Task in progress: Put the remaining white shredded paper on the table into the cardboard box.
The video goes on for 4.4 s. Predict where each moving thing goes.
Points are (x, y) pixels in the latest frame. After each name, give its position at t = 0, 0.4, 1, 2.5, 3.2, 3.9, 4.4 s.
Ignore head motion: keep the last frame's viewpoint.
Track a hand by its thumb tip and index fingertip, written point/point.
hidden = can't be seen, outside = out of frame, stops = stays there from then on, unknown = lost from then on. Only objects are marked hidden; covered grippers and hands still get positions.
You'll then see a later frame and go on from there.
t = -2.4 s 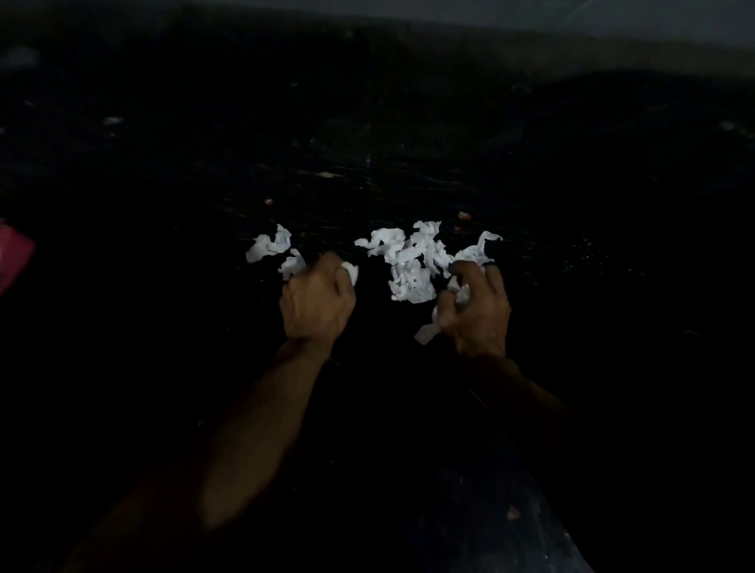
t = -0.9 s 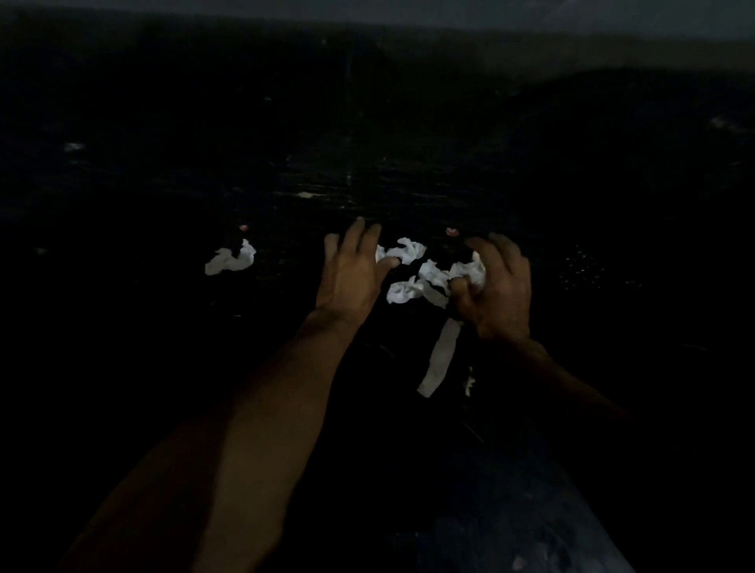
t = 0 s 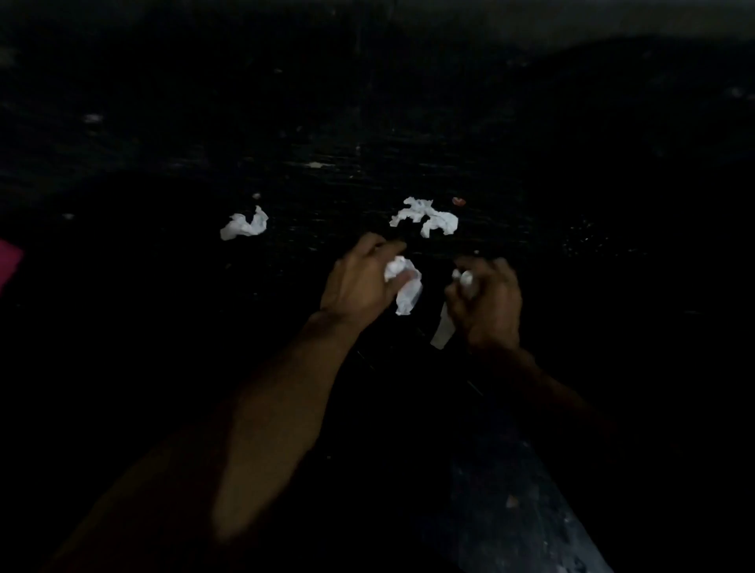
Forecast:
wad of white shredded paper: (402, 284) (400, 285) (262, 191) (498, 221) (491, 258) (716, 192) hidden
wad of white shredded paper: (464, 281) (453, 308) (407, 208) (599, 231) (575, 249) outside hidden
left hand: (411, 273)/(403, 246) (399, 291)/(391, 282) (262, 188)/(257, 192) (504, 227)/(501, 223) (490, 259)/(493, 250) (740, 205)/(741, 166) unknown
right hand: (452, 287)/(457, 264) (433, 328)/(446, 314) (401, 208)/(405, 202) (585, 236)/(603, 210) (561, 250)/(574, 232) outside unknown

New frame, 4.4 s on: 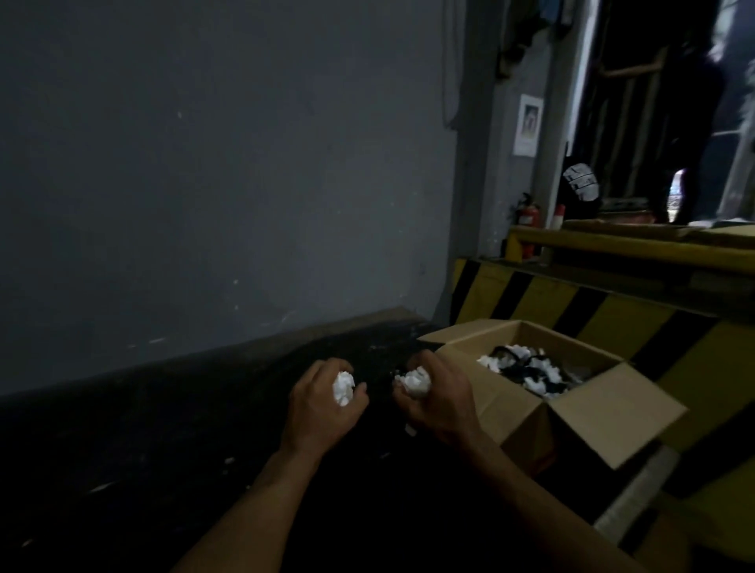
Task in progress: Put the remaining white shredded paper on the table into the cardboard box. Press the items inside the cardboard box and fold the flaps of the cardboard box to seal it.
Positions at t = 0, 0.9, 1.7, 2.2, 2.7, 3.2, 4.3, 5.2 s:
wad of white shredded paper: (343, 388) (571, 319) (527, 302) (534, 342) (524, 348) (527, 351) hidden hidden
wad of white shredded paper: (414, 380) (632, 322) (567, 299) (562, 335) (552, 337) (550, 341) hidden hidden
left hand: (363, 389)/(351, 376) (583, 322)/(575, 313) (531, 304)/(525, 301) (537, 343)/(527, 339) (527, 347)/(510, 342) (519, 355)/(516, 334) (518, 359)/(492, 349) (497, 370)/(476, 359)
right hand: (395, 385)/(412, 378) (608, 323)/(618, 317) (557, 303)/(563, 300) (555, 336)/(554, 336) (555, 344)/(547, 333) (564, 340)/(558, 337) (521, 354)/(514, 338) (504, 360)/(498, 358)

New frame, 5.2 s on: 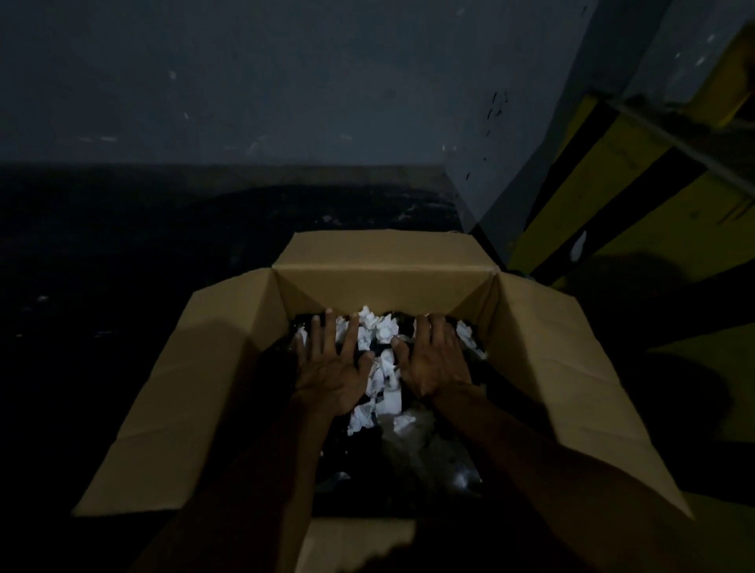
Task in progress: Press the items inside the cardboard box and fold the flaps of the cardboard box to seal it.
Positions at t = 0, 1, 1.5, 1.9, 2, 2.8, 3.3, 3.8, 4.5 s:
left hand: (369, 347)/(353, 311) (391, 474)/(340, 362) (358, 446)/(309, 377) (373, 381)/(344, 325) (379, 393)/(351, 341) (355, 350)/(331, 309) (364, 359)/(338, 321) (353, 391)/(329, 344) (347, 370)/(334, 317)
right hand: (396, 337)/(419, 323) (428, 423)/(437, 349) unknown

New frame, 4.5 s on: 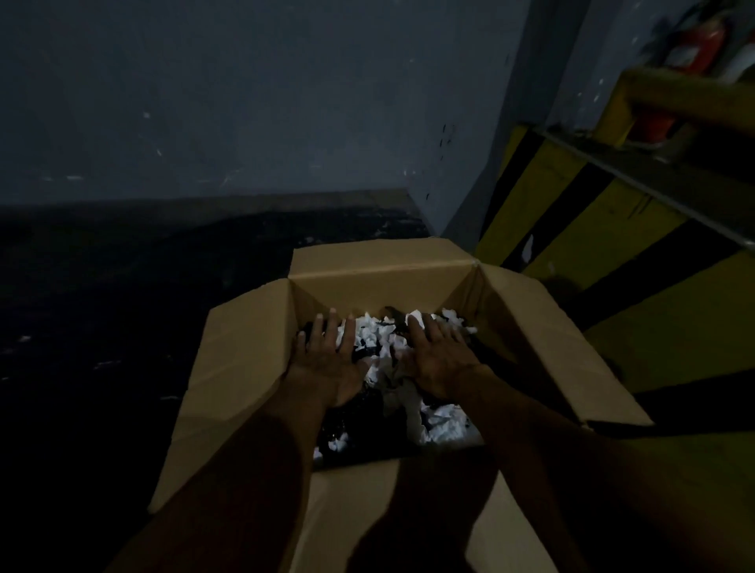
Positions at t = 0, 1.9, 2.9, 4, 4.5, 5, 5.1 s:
brown cardboard box: (389, 396) (404, 397) (386, 402) (398, 353) (391, 345) stops
left hand: (371, 354)/(351, 312) (459, 452)/(444, 458) (265, 457)/(231, 462) (352, 315)/(349, 310) (336, 290)/(315, 286) (331, 281)/(303, 283) (318, 265)/(313, 270)
right hand: (401, 347)/(411, 312) (545, 421)/(573, 387) (501, 439)/(517, 394) (483, 327)/(481, 321) (444, 275)/(460, 277) (454, 262)/(459, 258) (467, 238)/(462, 251)

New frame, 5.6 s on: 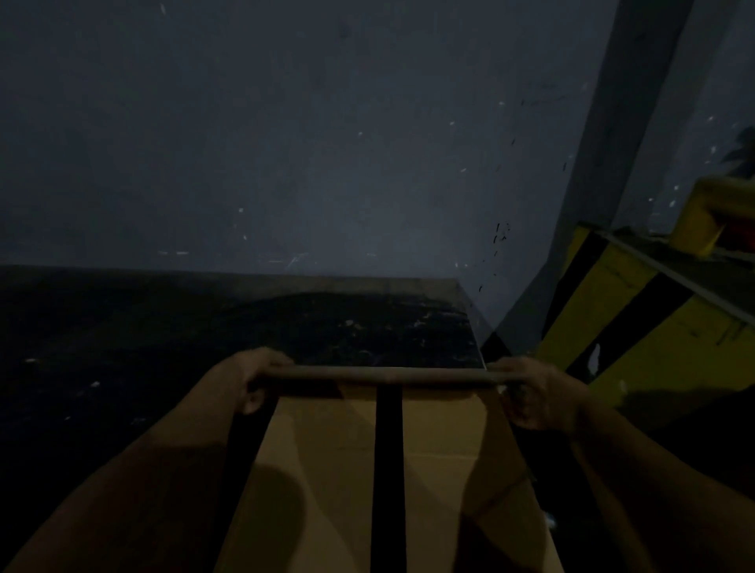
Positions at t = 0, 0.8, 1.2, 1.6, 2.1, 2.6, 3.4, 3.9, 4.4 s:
brown cardboard box: (387, 473) (390, 514) (389, 532) outside outside outside (391, 524) stops
left hand: (291, 365)/(287, 373) (354, 414)/(352, 384) (357, 441)/(361, 421) (370, 543)/(369, 488) outside outside (361, 455)/(358, 409) (362, 448)/(357, 421) (357, 456)/(352, 424)
right hand: (485, 372)/(490, 382) (430, 417)/(435, 417) (445, 467)/(436, 429) (435, 525)/(438, 478) outside outside (419, 460)/(426, 418) (422, 451)/(429, 429) (424, 459)/(431, 425)

